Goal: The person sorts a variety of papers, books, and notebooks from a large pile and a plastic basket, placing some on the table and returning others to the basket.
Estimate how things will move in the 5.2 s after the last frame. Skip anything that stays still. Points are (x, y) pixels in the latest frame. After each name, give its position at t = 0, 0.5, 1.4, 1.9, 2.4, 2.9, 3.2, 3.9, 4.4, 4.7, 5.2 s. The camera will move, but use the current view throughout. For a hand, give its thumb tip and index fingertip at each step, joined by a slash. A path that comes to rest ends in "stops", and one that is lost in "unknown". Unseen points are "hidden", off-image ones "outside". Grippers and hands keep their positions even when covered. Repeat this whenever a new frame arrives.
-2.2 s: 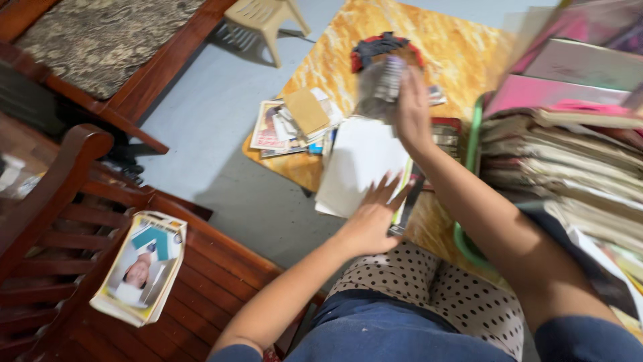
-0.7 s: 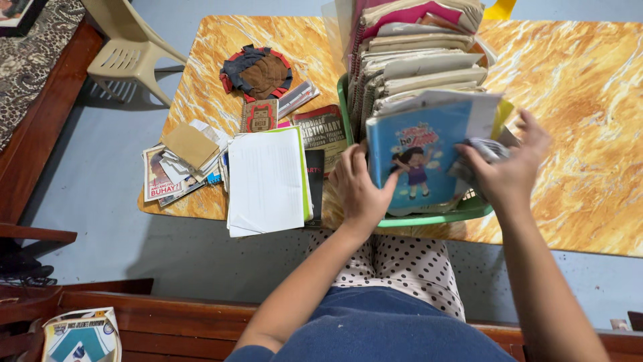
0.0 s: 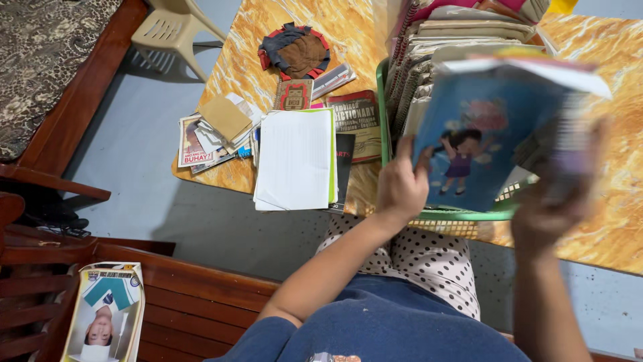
striped purple and white cloth: (558, 151) (443, 122) (534, 126) (428, 155) (348, 177) (347, 173) (356, 108) (346, 103) (562, 179) (506, 200) (532, 190)
blue notebook with cartoon girl: (482, 141) (436, 137) (442, 131) (418, 162) (226, 154) (250, 147) (267, 159) (300, 152) stops
blank white sheets: (293, 160) (293, 160) (293, 160) (293, 160) (303, 156) (312, 162) (327, 80) (328, 73) stops
bundle of white, pink and yellow papers: (537, 72) (498, 94) (460, 147) (460, 147) (460, 147) (460, 147) (460, 147) (460, 147) (484, 149) (478, 163) (482, 162)
left hand: (430, 153)/(422, 139) (390, 150)/(385, 124) (401, 138)/(399, 128) (400, 156)/(404, 146) (212, 160)/(224, 148) (228, 153)/(234, 149) (247, 160)/(253, 161) (336, 156)/(318, 138) (440, 163)/(429, 139) (448, 181)/(442, 167) (445, 172)/(449, 162)
right hand: (519, 167)/(551, 139) (419, 152)/(417, 114) (560, 137)/(556, 119) (408, 147)/(394, 135) (323, 156)/(337, 143) (321, 166)/(340, 150) (350, 85)/(352, 83) (348, 101)/(349, 67) (548, 151)/(574, 140) (494, 188)/(521, 157) (510, 183)/(532, 167)

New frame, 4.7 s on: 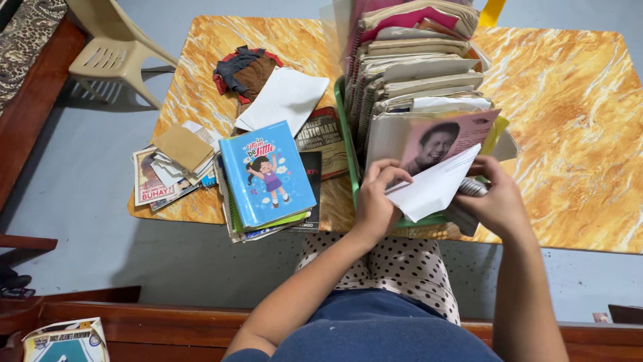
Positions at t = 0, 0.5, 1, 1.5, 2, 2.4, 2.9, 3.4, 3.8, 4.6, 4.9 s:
striped purple and white cloth: (466, 201) (486, 191) (491, 193) hidden hidden hidden hidden (493, 165) (319, 176) (262, 193) (356, 101)
bundle of white, pink and yellow papers: (437, 171) (439, 170) (454, 172) (445, 230) (453, 230) (450, 215) (454, 219) (463, 142) (283, 178) (244, 178) (244, 178)
loose lined paper sheets: (387, 136) (387, 136) (387, 136) (387, 136) (483, 165) (444, 163) (433, 163) (313, 114) (160, 187) (214, 149) (265, 175)
left hand: (413, 191)/(406, 179) (409, 183)/(411, 172) (415, 179)/(418, 167) (389, 159)/(387, 149) (444, 193)/(452, 180) (413, 182)/(412, 179) (401, 180)/(383, 161) (310, 145)/(308, 135) (161, 202)/(152, 191) (195, 179)/(217, 160) (266, 195)/(272, 173)
right hand: (454, 192)/(473, 160) (467, 186)/(483, 170) (470, 192)/(511, 142) (482, 222)/(478, 216) (474, 224)/(473, 215) (479, 208)/(475, 202) (474, 205)/(478, 197) (502, 137)/(508, 133) (302, 149)/(308, 140) (271, 207)/(252, 189) (358, 99)/(349, 101)

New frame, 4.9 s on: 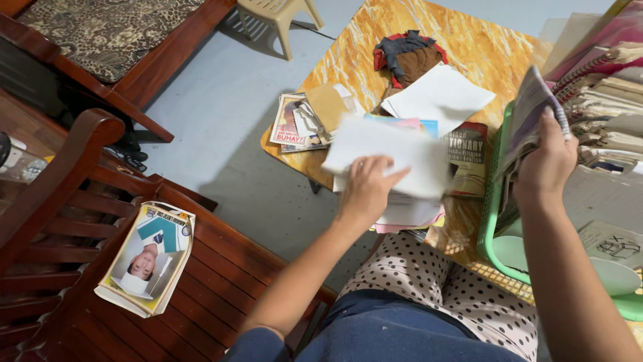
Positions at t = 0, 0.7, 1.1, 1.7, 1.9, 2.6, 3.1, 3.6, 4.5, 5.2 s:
striped purple and white cloth: (527, 121) (398, 177) (496, 135) (440, 167) (446, 173) (465, 194) (468, 192) (477, 208) (525, 188) (512, 205)
blue notebook with cartoon girl: (428, 128) (428, 128) (428, 128) (428, 128) (428, 128) (428, 128) (428, 128) (428, 128) (397, 166) (362, 149)
bundle of white, pink and yellow papers: (407, 209) (407, 209) (407, 209) (407, 209) (407, 209) (407, 209) (416, 180) (436, 111) (529, 97) (450, 149)
loose lined paper sheets: (387, 154) (384, 155) (400, 138) (402, 160) (422, 161) (417, 165) (417, 162) (416, 139) (497, 105) (454, 146)
left hand: (386, 173)/(403, 155) (370, 183)/(343, 138) (360, 156)/(367, 133) (395, 151)/(393, 145) (400, 157)/(400, 146) (374, 190)/(357, 163) (398, 152)/(366, 151) (379, 139)/(373, 125) (410, 219)/(406, 179) (333, 169)/(350, 169)
right hand: (533, 119)/(517, 117) (396, 195)/(377, 178) (524, 120)/(505, 124) (454, 150)/(427, 149) (455, 153)/(424, 159) (430, 180)/(445, 172) (436, 172)/(437, 173) (441, 181)/(455, 143) (516, 117)/(515, 116) (466, 151)/(468, 159)

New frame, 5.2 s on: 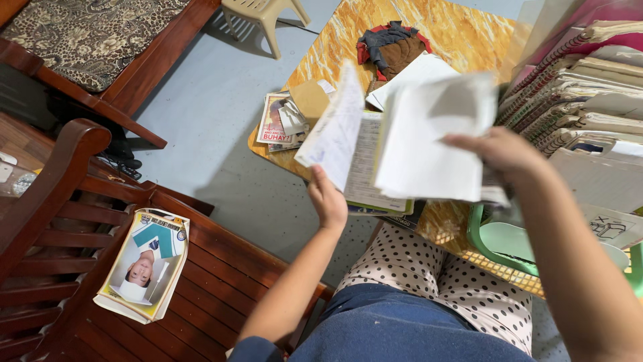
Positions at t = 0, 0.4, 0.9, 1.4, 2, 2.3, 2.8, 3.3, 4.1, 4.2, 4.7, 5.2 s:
striped purple and white cloth: (497, 193) (421, 194) (435, 204) (444, 190) (624, 300) (604, 291) (608, 300) (599, 298) (579, 300) (586, 292) (573, 241) (450, 185)
blue notebook with cartoon girl: (347, 146) (371, 144) (378, 150) (371, 147) stops
bundle of white, pink and yellow papers: (432, 141) (387, 180) hidden hidden hidden hidden hidden hidden hidden hidden hidden hidden
loose lined paper sheets: (437, 138) (383, 182) hidden hidden hidden hidden hidden hidden hidden hidden hidden hidden
stack of white papers with illustrated leaflet: (598, 196) (598, 196) (598, 196) (598, 196) (620, 199) (610, 208) (627, 225) (634, 234) (602, 240) (630, 221) (505, 134) (436, 134)
left hand: (320, 167)/(339, 166) (346, 173)/(361, 166) (400, 204)/(394, 168) (399, 202)/(393, 165) (541, 210)/(531, 178) (538, 219)/(530, 186) (538, 240)/(549, 201) (531, 235)/(514, 185) (525, 242)/(517, 195) (527, 222)/(515, 187) (462, 162)/(454, 158) (413, 164)/(422, 159)
right hand: (450, 142)/(453, 150) (395, 153)/(399, 160) (412, 160)/(412, 162) (428, 176)/(448, 151) (589, 252)/(634, 226) (590, 240)/(626, 233) (588, 263)/(608, 234) (584, 255)/(626, 227) (563, 263)/(569, 245) (576, 244)/(577, 234) (609, 179)/(599, 183) (460, 119)/(463, 109)

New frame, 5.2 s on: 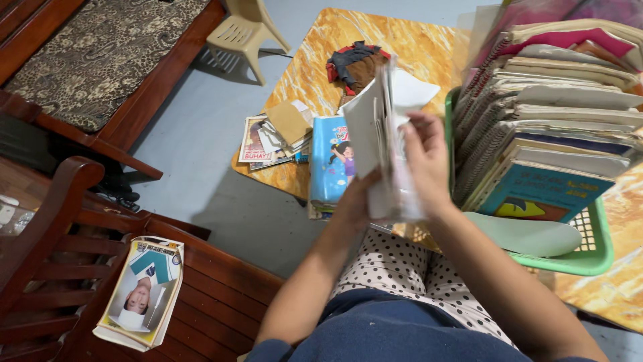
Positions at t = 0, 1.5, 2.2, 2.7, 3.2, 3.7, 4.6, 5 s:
striped purple and white cloth: (412, 186) (398, 196) (399, 179) (389, 167) (408, 190) (425, 185) (355, 140) (349, 139)
stack of white papers with illustrated leaflet: (382, 141) (345, 147) (329, 144) (327, 129) (357, 132) (347, 176) (357, 194) (355, 192)
left hand: (380, 171)/(391, 165) (328, 170)/(337, 161) (325, 166)/(325, 151) (330, 158)/(328, 145) (337, 152)/(326, 142) (313, 178)/(329, 171) (332, 198)/(333, 187) (331, 196)/(334, 186)
right hand: (411, 125)/(413, 116) (419, 128)/(421, 136) (382, 140)/(381, 121) (373, 131)/(373, 111) (369, 153)/(368, 146) (373, 182)/(345, 168) (356, 145)/(347, 133) (358, 157)/(348, 148)

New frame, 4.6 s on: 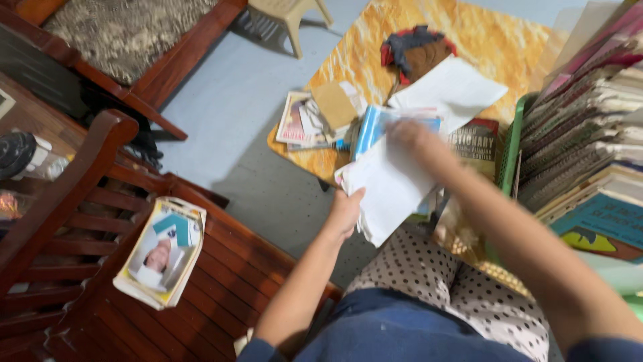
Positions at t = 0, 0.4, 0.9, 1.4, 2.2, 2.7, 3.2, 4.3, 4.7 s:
striped purple and white cloth: (402, 129) (396, 126) (397, 119) (381, 154) (387, 149) (418, 125) (450, 132) (514, 172) (528, 172)
blue notebook with cartoon girl: (377, 129) (377, 129) (377, 129) (377, 129) (377, 129) (377, 129) (377, 129) (377, 129) (397, 150)
stack of white papers with illustrated leaflet: (390, 186) (389, 184) (389, 182) (395, 181) (394, 155) (390, 158) (396, 156) (504, 92) (504, 95)
left hand: (364, 186)/(366, 174) (364, 184)/(367, 174) (366, 185)/(368, 176) (369, 187)/(368, 177) (389, 183)/(402, 177) (378, 190)/(398, 183) (382, 188)/(396, 170) (430, 193)/(421, 137) (400, 184)/(400, 178)
right hand: (402, 134)/(395, 119) (403, 147)/(392, 136) (394, 156)/(381, 144) (387, 176)/(372, 150) (398, 164)/(388, 139) (421, 137)/(413, 121) (456, 143)/(450, 125) (514, 111)/(505, 122) (531, 117)/(518, 122)

